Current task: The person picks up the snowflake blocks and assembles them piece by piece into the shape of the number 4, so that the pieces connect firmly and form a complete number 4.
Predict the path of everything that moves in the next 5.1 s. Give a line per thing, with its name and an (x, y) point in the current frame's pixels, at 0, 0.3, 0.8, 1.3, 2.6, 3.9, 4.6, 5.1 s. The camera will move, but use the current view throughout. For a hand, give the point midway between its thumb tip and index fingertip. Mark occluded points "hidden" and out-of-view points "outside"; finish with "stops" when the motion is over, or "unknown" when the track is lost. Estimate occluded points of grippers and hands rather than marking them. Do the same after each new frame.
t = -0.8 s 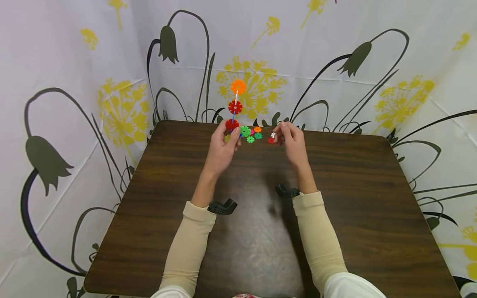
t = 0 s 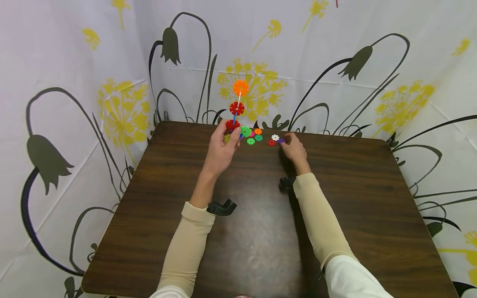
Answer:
multicolored snowflake block assembly: (235, 122) (234, 122) (233, 120) (235, 121) (253, 127) (238, 123) (232, 121) (234, 122)
purple snowflake block: (282, 141) (283, 140) (282, 142) (276, 128) (269, 133) (258, 128) (252, 124) (253, 125)
left hand: (231, 130) (231, 131) (230, 128) (232, 129) (248, 133) (235, 130) (230, 129) (231, 129)
right hand: (274, 139) (273, 140) (276, 140) (270, 129) (264, 133) (262, 137) (264, 142) (260, 148)

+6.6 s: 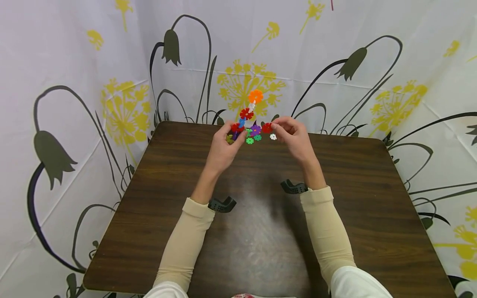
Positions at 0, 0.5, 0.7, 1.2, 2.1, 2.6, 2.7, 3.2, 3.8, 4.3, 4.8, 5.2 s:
multicolored snowflake block assembly: (240, 125) (242, 125) (241, 123) (239, 123) (239, 123) (235, 123) (235, 125) (231, 125) (229, 125) (230, 125) (233, 124) (234, 124)
purple snowflake block: (256, 130) (257, 131) (258, 130) (254, 133) (254, 133) (250, 131) stops
red snowflake block: (267, 128) (266, 128) (267, 128) (263, 130) (263, 130) (258, 127) stops
white snowflake block: (274, 137) (274, 137) (274, 137) (274, 137) (274, 137) (274, 137) (274, 137) (273, 137) (274, 138) (274, 139) (274, 123) (271, 123)
left hand: (236, 133) (238, 133) (239, 131) (238, 132) (235, 134) (231, 133) (231, 133) (226, 134) (225, 134) (226, 133) stops
right hand: (263, 128) (260, 128) (260, 128) (256, 132) (265, 125) (271, 135) (270, 137) (265, 136) (266, 140) (266, 138) (266, 125) (264, 126)

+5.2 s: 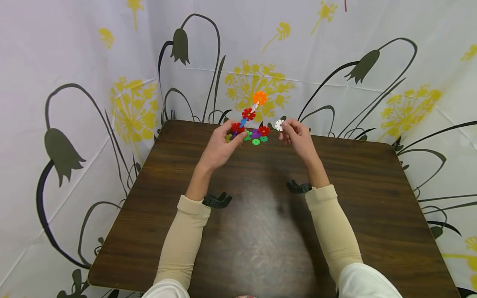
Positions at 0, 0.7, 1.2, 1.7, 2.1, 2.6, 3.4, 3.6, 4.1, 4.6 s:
multicolored snowflake block assembly: (241, 125) (244, 127) (249, 129) (250, 135) (248, 139) (244, 140) (234, 135) (227, 133) (220, 129) (215, 129)
purple snowflake block: (255, 134) (257, 135) (262, 138) (264, 142) (262, 146) (257, 148) (250, 143) (244, 141) (241, 134) (234, 133)
red snowflake block: (263, 131) (266, 132) (270, 135) (269, 138) (268, 140) (263, 140) (257, 136) (251, 134) (245, 126) (241, 125)
white snowflake block: (279, 125) (277, 131) (278, 133) (277, 135) (274, 136) (269, 136) (266, 133) (260, 130) (253, 120) (247, 119)
left hand: (236, 134) (239, 135) (245, 136) (249, 142) (253, 141) (250, 141) (241, 136) (233, 132) (227, 125) (221, 126)
right hand: (272, 128) (271, 133) (274, 135) (270, 136) (266, 137) (263, 139) (272, 133) (266, 137) (257, 136) (258, 130)

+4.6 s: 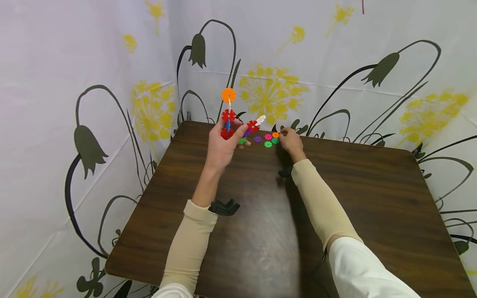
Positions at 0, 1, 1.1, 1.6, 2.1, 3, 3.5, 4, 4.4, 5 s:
multicolored snowflake block assembly: (228, 129) (229, 132) (229, 132) (236, 131) (236, 132) (244, 132) (256, 135) (267, 140) (263, 142) (259, 138)
purple snowflake block: (247, 133) (248, 137) (248, 137) (252, 138) (255, 138) (261, 141) (272, 144) (284, 150) (280, 151) (277, 150)
red snowflake block: (253, 126) (254, 132) (254, 131) (260, 132) (261, 133) (268, 136) (278, 139) (291, 144) (287, 146) (285, 145)
white snowflake block: (260, 120) (261, 126) (261, 126) (268, 127) (269, 127) (278, 131) (286, 134) (297, 137) (294, 140) (294, 140)
orange snowflake block: (276, 135) (275, 134) (275, 134) (277, 128) (278, 122) (293, 126) (300, 128) (309, 128) (305, 132) (310, 133)
left hand: (234, 126) (234, 129) (235, 130) (241, 130) (241, 131) (248, 132) (262, 134) (274, 138) (272, 138) (265, 134)
right hand: (271, 133) (269, 136) (270, 136) (272, 131) (273, 124) (281, 127) (285, 127) (292, 125) (289, 129) (291, 130)

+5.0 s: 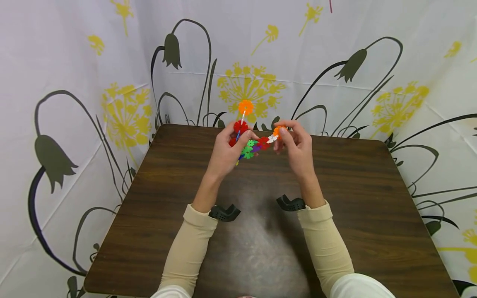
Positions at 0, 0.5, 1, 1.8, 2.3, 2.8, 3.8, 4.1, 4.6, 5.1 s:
multicolored snowflake block assembly: (238, 137) (235, 135) (223, 136) (198, 133) (201, 132) (202, 132) (197, 131) (196, 132) (203, 133) (208, 134)
purple snowflake block: (256, 149) (253, 145) (241, 142) (217, 137) (220, 136) (221, 134) (216, 132) (215, 131) (223, 134) (227, 137)
red snowflake block: (264, 143) (261, 140) (246, 134) (222, 129) (226, 128) (226, 126) (220, 123) (219, 122) (227, 126) (232, 129)
white snowflake block: (272, 138) (270, 135) (253, 128) (227, 122) (230, 121) (231, 118) (224, 114) (223, 113) (232, 119) (237, 122)
orange snowflake block: (279, 131) (278, 130) (259, 120) (232, 114) (235, 112) (234, 109) (227, 105) (226, 104) (235, 109) (242, 113)
left hand: (243, 133) (238, 130) (230, 133) (207, 128) (210, 129) (211, 126) (206, 125) (205, 125) (212, 127) (217, 130)
right hand: (269, 128) (248, 146) (231, 144) (239, 140) (242, 142) (241, 144) (242, 151) (241, 151) (245, 143) (243, 143)

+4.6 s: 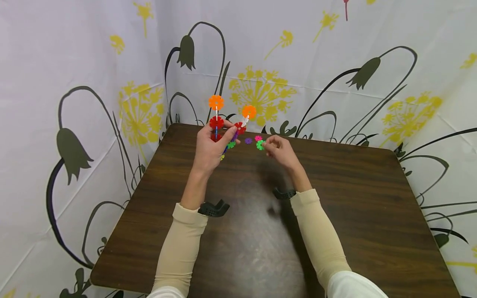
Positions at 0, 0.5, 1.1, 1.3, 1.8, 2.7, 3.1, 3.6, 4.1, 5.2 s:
multicolored snowflake block assembly: (217, 133) (221, 135) (225, 139) (223, 139) (223, 140) (227, 143) (222, 143) (216, 143) stops
purple snowflake block: (236, 136) (240, 139) (244, 144) (241, 144) (242, 145) (243, 147) (240, 146) (235, 146) stops
red snowflake block: (240, 127) (245, 131) (250, 137) (248, 137) (247, 137) (249, 138) (244, 138) (240, 137) (240, 141) (240, 141)
white snowflake block: (245, 121) (250, 124) (256, 131) (254, 131) (253, 132) (255, 133) (248, 131) (242, 129) (243, 133) (244, 135)
orange snowflake block: (249, 112) (255, 116) (263, 123) (260, 123) (259, 124) (259, 124) (253, 121) (245, 120) (246, 125) (249, 127)
light green snowflake block: (261, 145) (259, 144) (255, 147) (257, 146) (255, 145) (257, 144) (254, 142) (249, 142) stops
left hand: (225, 128) (230, 131) (236, 137) (234, 137) (234, 138) (236, 139) (232, 137) (225, 138) stops

